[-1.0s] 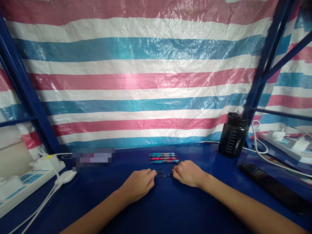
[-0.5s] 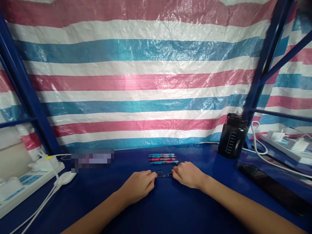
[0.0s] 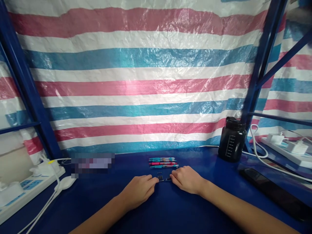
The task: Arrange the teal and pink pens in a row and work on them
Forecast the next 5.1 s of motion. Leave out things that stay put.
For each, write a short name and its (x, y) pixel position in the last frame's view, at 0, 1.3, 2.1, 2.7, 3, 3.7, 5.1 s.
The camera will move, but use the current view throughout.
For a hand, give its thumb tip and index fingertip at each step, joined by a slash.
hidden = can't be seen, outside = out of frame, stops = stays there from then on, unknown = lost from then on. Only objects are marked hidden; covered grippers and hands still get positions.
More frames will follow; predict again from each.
left hand: (153, 184)/(158, 186) (154, 184)/(154, 181) (156, 186)/(156, 184) (157, 185)/(158, 185) (154, 183)/(154, 186) (150, 185)/(149, 189) (159, 185)/(158, 184)
right hand: (171, 175)/(176, 180) (168, 176)/(173, 180) (167, 178)/(172, 181) (168, 187)/(161, 184) (167, 188)/(160, 176) (176, 189)/(170, 172) (170, 185)/(164, 183)

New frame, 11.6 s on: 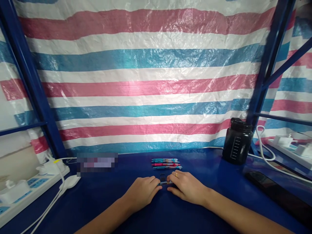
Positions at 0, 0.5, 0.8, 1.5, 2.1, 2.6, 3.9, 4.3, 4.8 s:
teal pen with clear barrel: (165, 183) (165, 184) (165, 185) (165, 186) (165, 187) (165, 186) (167, 184) (173, 196) (176, 205)
left hand: (160, 186)/(157, 189) (162, 188)/(158, 189) (162, 189)/(158, 190) (160, 190)/(157, 190) (160, 190)/(157, 190) (161, 190)/(157, 189) (164, 192)/(164, 189) (173, 218)/(180, 221) (176, 233)/outside
right hand: (169, 188)/(169, 185) (170, 187)/(171, 190) (171, 189)/(173, 192) (170, 190)/(173, 192) (170, 190)/(172, 192) (170, 189)/(173, 192) (170, 184)/(168, 185) (169, 187)/(169, 187) (174, 192)/(169, 190)

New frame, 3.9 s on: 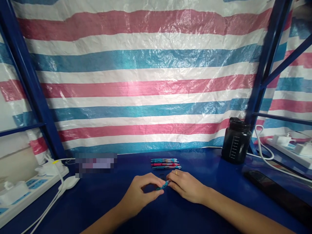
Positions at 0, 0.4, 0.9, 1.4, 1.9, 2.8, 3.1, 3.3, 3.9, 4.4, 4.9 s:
teal pen with clear barrel: (166, 185) (173, 196) (175, 205) (173, 196) (173, 193) (172, 192) (174, 193) (174, 192) (174, 192) (173, 184) (165, 181)
left hand: (163, 192)/(163, 190) (172, 218)/(179, 221) (175, 233)/outside (168, 220)/(173, 225) (169, 216)/(170, 220) (169, 216)/(172, 220) (170, 217)/(172, 222) (170, 215)/(172, 221) (169, 216)/(171, 220) (164, 199)/(168, 200) (158, 181)/(158, 184)
right hand: (169, 184)/(168, 185) (168, 187)/(168, 187) (173, 193)/(168, 191) (173, 180)/(170, 180) (173, 184)/(168, 181) (172, 179)/(173, 181) (172, 178)/(174, 183) (173, 179)/(174, 183) (173, 178)/(175, 183) (175, 177)/(178, 182) (171, 183)/(173, 184)

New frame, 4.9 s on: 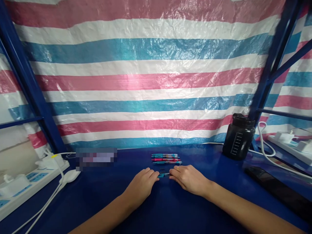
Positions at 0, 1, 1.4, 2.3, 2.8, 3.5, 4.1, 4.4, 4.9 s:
teal pen with clear barrel: (165, 175) (176, 148) (181, 152) (179, 151) (177, 153) stops
left hand: (158, 175)/(158, 178) (152, 173)/(158, 162) (153, 176)/(156, 176) stops
right hand: (171, 177)/(173, 178) (185, 153)/(182, 151) (187, 156)/(185, 155) (189, 155)/(186, 151) (189, 154)/(184, 153) (188, 154)/(182, 151) (178, 166)/(173, 166) stops

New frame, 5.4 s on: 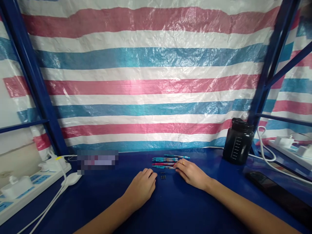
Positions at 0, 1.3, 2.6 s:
teal patterned pen: (167, 167) (165, 186) (166, 187)
left hand: (153, 180)/(156, 180) (160, 190)/(155, 193) (161, 191)/(155, 193)
right hand: (178, 170)/(173, 170) (169, 186)/(171, 189) (170, 191)/(172, 189)

